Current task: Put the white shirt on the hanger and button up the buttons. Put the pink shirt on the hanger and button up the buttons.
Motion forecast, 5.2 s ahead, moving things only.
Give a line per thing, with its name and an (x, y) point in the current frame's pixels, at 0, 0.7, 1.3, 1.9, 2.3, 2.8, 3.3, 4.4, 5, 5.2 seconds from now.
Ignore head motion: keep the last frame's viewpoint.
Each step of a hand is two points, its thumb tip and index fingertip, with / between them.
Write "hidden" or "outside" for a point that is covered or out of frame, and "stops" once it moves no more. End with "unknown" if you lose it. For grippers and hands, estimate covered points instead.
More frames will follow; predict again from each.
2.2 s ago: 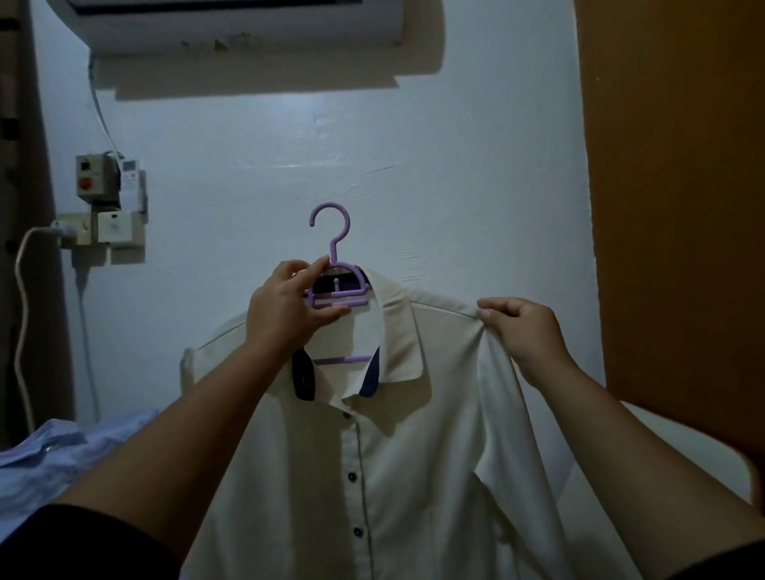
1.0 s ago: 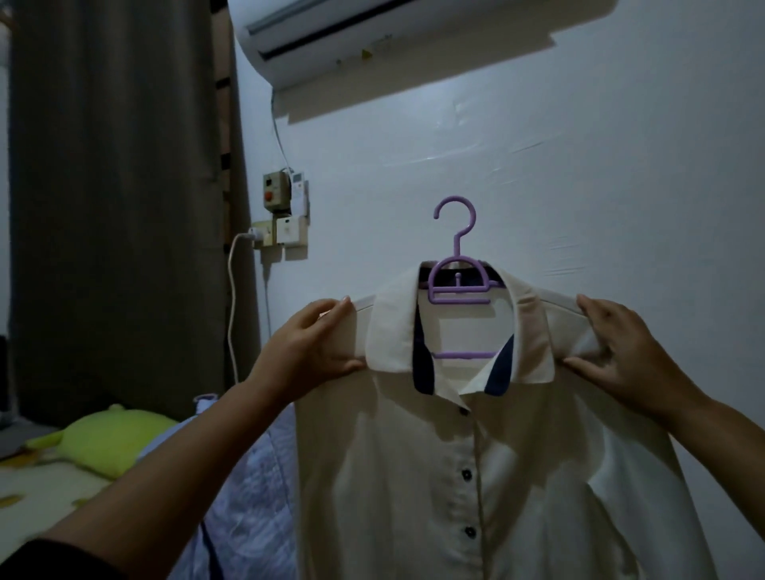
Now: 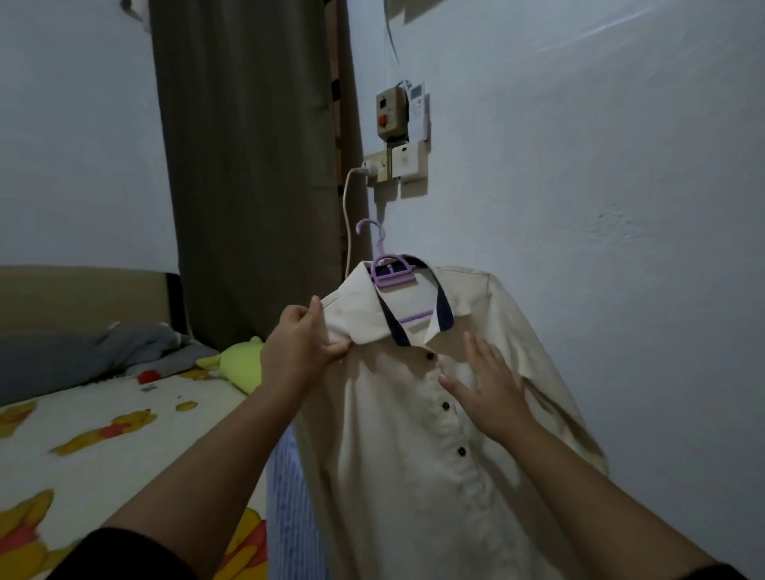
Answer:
white shirt with navy trim: (436, 442) (392, 477) stops
left hand: (346, 338)/(312, 291) (329, 374)/(307, 353) (460, 478)/(438, 429) outside/(576, 563) outside outside outside outside outside outside
right hand: (439, 371)/(467, 326) (368, 395)/(387, 363) (479, 499)/(501, 455) outside outside outside outside outside outside outside

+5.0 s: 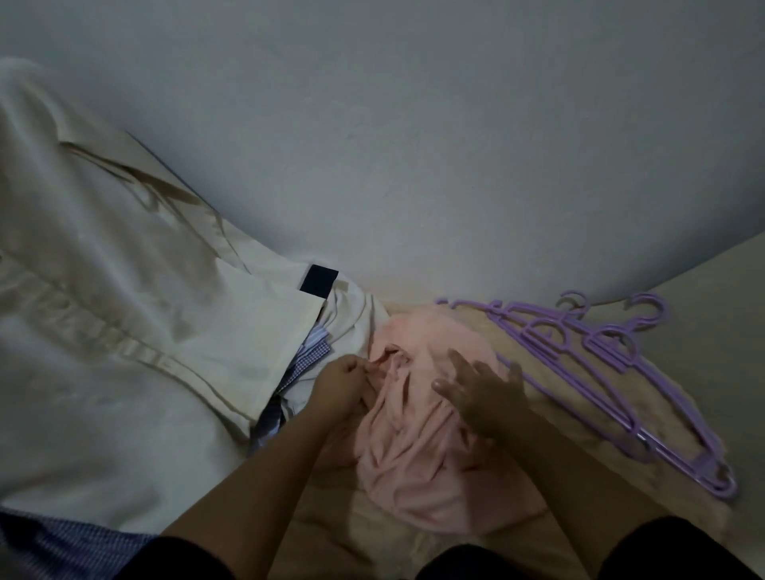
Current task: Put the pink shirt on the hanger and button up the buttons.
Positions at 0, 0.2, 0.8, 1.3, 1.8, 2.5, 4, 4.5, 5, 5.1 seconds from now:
pink shirt: (430, 431) (434, 422) (440, 436) (454, 444) (452, 422) (424, 424) (530, 497) hidden hidden hidden
left hand: (355, 375)/(374, 380) (355, 379)/(379, 380) (386, 320)/(404, 302) (362, 355)/(376, 332) (441, 370)/(436, 356) (280, 335)/(270, 357) (504, 189)/(501, 183) outside outside outside
right hand: (437, 379)/(442, 354) (487, 375)/(516, 367) (425, 336)/(431, 288) (498, 368)/(501, 329) (495, 379)/(523, 344) (473, 388)/(487, 356) (597, 306)/(616, 253) outside outside outside

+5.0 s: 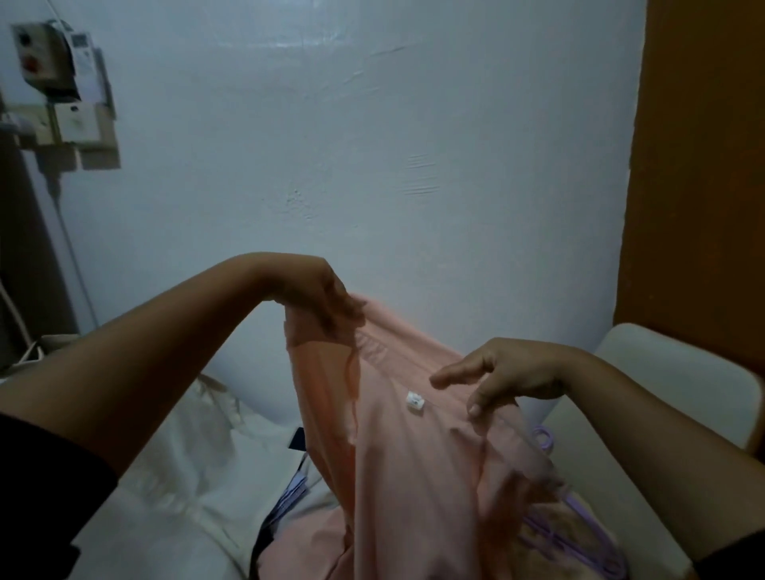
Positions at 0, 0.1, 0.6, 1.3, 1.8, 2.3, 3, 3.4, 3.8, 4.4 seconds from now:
pink shirt: (412, 466) (411, 458) (399, 423) (386, 378) (392, 344) (386, 397) (406, 551) outside outside outside
purple plastic hanger: (544, 532) (544, 532) (544, 532) (544, 532) (544, 532) (544, 532) (544, 532) (544, 532) (544, 532) (457, 427)
left hand: (332, 333)/(362, 317) (324, 317)/(355, 296) (303, 278)/(340, 251) (253, 253)/(290, 224) (233, 182)/(257, 130) (275, 269)/(291, 240) (354, 464)/(345, 469) (423, 521)/(414, 507) (455, 545)/(433, 528) (456, 550)/(436, 532)
right hand: (473, 417)/(432, 383) (471, 416)/(428, 378) (479, 359)/(441, 323) (489, 286)/(461, 255) (551, 183)/(516, 118) (494, 291)/(470, 244) (458, 503)/(448, 482) (496, 505)/(501, 498) (513, 532)/(536, 525) (508, 525)/(536, 485)

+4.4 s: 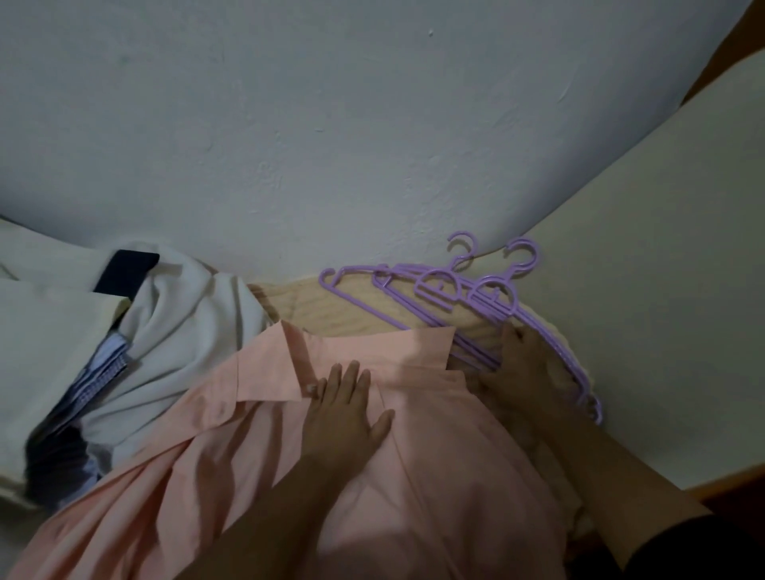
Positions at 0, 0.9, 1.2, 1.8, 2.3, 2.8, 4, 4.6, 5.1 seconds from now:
pink shirt: (371, 472) (325, 519) (320, 502) (308, 517) (264, 524) (285, 504) (309, 508) (288, 511) (293, 490)
purple plastic hanger: (438, 301) (378, 383) (358, 386) (371, 386) (337, 358) (318, 371) (287, 395) (278, 394) (287, 340)
left hand: (391, 409)/(365, 376) (211, 407)/(208, 383) (217, 393)/(216, 370) (172, 344)/(195, 326) (201, 350)/(229, 345) (270, 427)/(263, 327) (236, 455)/(242, 354) (193, 430)/(248, 340) (256, 392)/(254, 305)
right hand: (463, 371)/(506, 318) (455, 465)/(462, 383) (422, 449)/(430, 363) (419, 444)/(426, 353) (360, 422)/(397, 335) (357, 428)/(376, 343) (430, 323)/(416, 338) (398, 319)/(399, 311) (341, 326)/(334, 334)

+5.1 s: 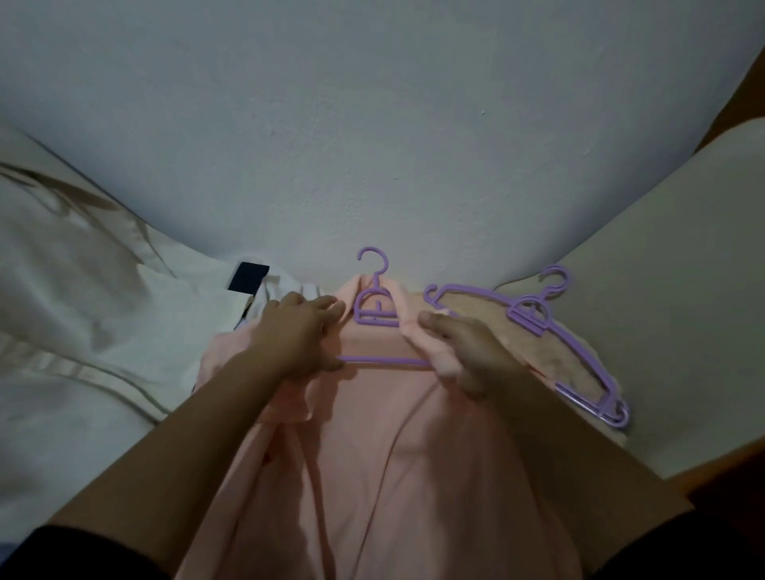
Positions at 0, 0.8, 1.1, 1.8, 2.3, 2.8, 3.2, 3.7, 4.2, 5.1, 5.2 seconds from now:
pink shirt: (377, 437) (369, 469) (373, 477) (368, 470) (363, 476) (370, 475) (370, 470) (371, 469) (374, 491) stops
purple plastic hanger: (378, 323) (373, 362) stops
left hand: (348, 364)/(347, 302) (336, 416)/(338, 426) (364, 443)/(360, 443) (359, 415)/(365, 407) (366, 415)/(359, 403) (359, 414)/(357, 411) (366, 425)/(346, 415) (364, 424)/(347, 419) (365, 463)/(356, 452) (364, 464)/(353, 452) (368, 470)/(354, 452)
right hand: (416, 316)/(409, 323) (410, 437)/(422, 404) (392, 459)/(394, 439) (374, 408)/(377, 399) (383, 402)/(385, 387) (382, 410)/(380, 402) (370, 420)/(374, 412) (390, 406)/(389, 395) (386, 462)/(382, 444) stops

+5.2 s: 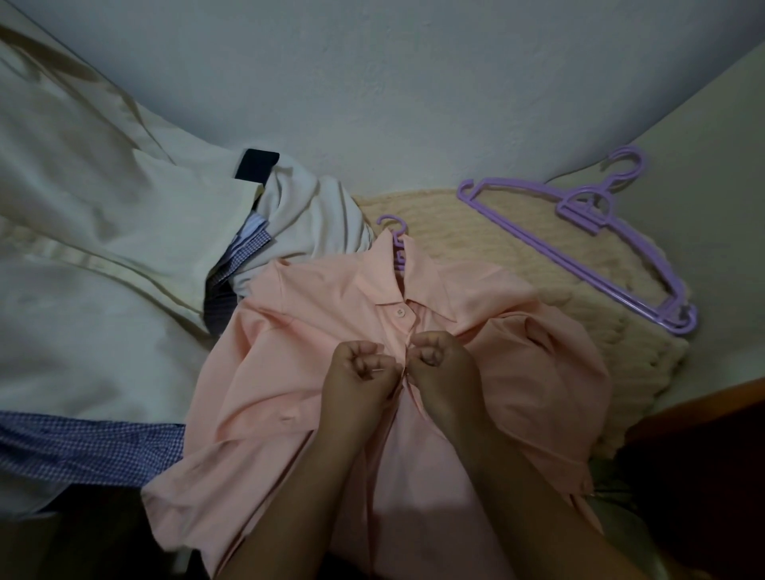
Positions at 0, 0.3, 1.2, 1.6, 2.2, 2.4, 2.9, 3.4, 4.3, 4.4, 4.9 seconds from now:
pink shirt: (397, 389) (396, 390) (399, 406) (400, 407) (395, 407) (396, 407) (396, 403) (397, 404) (392, 392) (393, 383) (404, 376)
left hand: (393, 366)/(378, 348) (393, 370)/(378, 349) (375, 413)/(358, 380) (389, 431)/(383, 406) (390, 437)/(376, 409) (387, 440)/(373, 407) (394, 436)/(375, 406) (390, 422)/(372, 406) (334, 298)/(320, 277) (338, 272)/(325, 250) (387, 343)/(366, 292)
right hand: (410, 357)/(408, 342) (400, 362)/(386, 352) (431, 382)/(418, 370) (435, 417)/(420, 409) (409, 426)/(409, 413) (404, 425)/(407, 412) (396, 423)/(383, 418) (407, 415)/(398, 402) (441, 303)/(443, 280) (440, 268)/(449, 244) (449, 335)/(441, 309)

